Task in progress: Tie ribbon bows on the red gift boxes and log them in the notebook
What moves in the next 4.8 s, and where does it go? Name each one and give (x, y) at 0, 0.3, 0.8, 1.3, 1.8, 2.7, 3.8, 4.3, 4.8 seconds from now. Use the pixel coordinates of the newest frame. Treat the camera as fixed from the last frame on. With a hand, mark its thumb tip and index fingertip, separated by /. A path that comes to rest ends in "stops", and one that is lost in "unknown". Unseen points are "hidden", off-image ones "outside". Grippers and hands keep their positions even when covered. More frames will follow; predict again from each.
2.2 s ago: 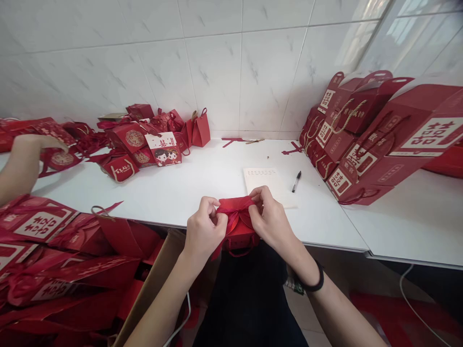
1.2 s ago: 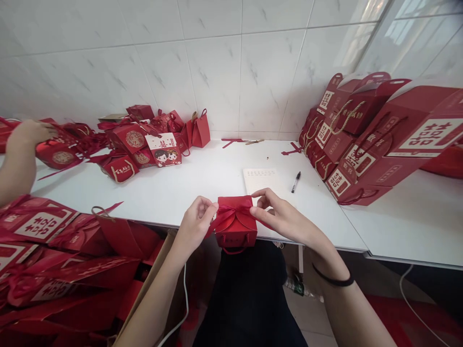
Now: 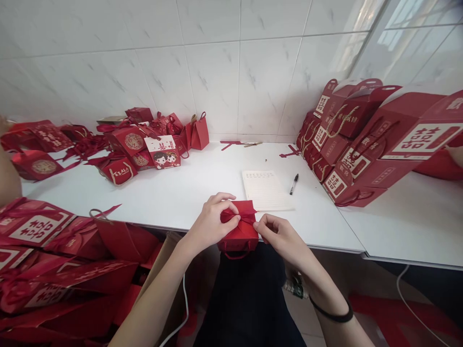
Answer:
left hand: (238, 216)/(238, 217) (239, 213)/(238, 215) (224, 209)/(227, 204) (223, 206)/(224, 206) (223, 206)/(225, 207) (225, 209)/(227, 207) (228, 208)/(229, 209) (224, 209)/(226, 212) (226, 210)/(226, 216)
right hand: (253, 221)/(263, 235) (256, 227)/(267, 242) (257, 207)/(254, 206) (251, 204)/(250, 207) (251, 206)/(250, 199) (237, 204)/(234, 208) (239, 207)/(230, 204) (237, 209)/(230, 200) (235, 211)/(228, 202)

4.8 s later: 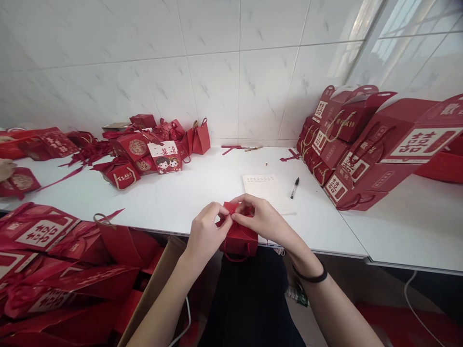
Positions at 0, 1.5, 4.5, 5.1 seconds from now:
right hand: (235, 215)/(229, 207) (250, 204)/(260, 218) unknown

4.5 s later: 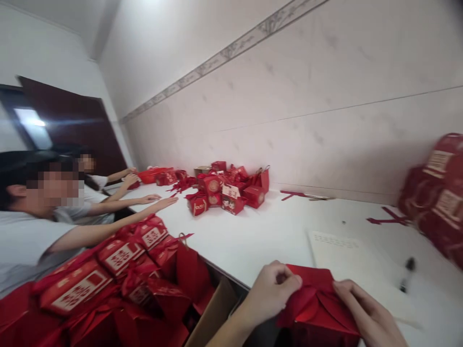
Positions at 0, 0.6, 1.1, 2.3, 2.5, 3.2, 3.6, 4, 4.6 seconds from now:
red gift box with ribbon bow and cord handle: (317, 308) (321, 303) (322, 303) (325, 309) (325, 311) (325, 312) (324, 312) (323, 309) (327, 312)
left hand: (303, 280)/(296, 290) (300, 268)/(292, 281) (302, 269)/(292, 280) (320, 277)/(321, 280) (321, 280)/(321, 281) (320, 278)/(320, 280) (320, 280)/(322, 283) (299, 262)/(295, 258) (304, 268)/(294, 283)

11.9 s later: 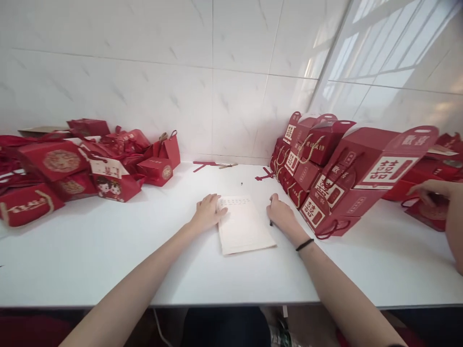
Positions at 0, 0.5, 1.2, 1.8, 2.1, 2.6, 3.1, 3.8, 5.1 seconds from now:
lined paper notebook: (244, 225) (250, 258) (234, 270) (235, 266) stops
clear pen with black grip: (271, 212) (267, 194) (273, 208) (267, 212) (269, 212) (270, 212) (271, 212) (272, 203) hidden
left hand: (225, 209)/(224, 198) (247, 256)/(251, 235) (270, 300)/(266, 260) (277, 298)/(266, 264) (266, 283)/(266, 266) (266, 285)/(267, 268) (265, 285)/(267, 267) (261, 271)/(262, 264) (144, 203)/(146, 190)
right hand: (272, 206)/(271, 200) (260, 195)/(262, 195) (257, 205)/(258, 213) (245, 214)/(255, 221) (247, 218)/(257, 225) (247, 219)/(257, 225) (248, 219)/(256, 225) (256, 203)/(265, 212) unknown

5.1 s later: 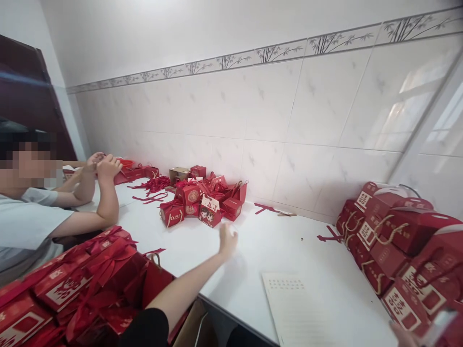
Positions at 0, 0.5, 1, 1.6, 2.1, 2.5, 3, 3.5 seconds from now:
small red gift box with gold emblem and ribbon: (231, 208) (231, 208) (239, 210) (250, 283) (252, 290) (251, 289) (253, 290) (256, 289)
left hand: (233, 234)/(236, 224) (233, 219)/(233, 209) (243, 211)/(235, 195) (268, 268)/(262, 250) (240, 281)/(237, 266) (242, 273)/(231, 284) (238, 276)/(229, 286) (201, 274)/(194, 282)

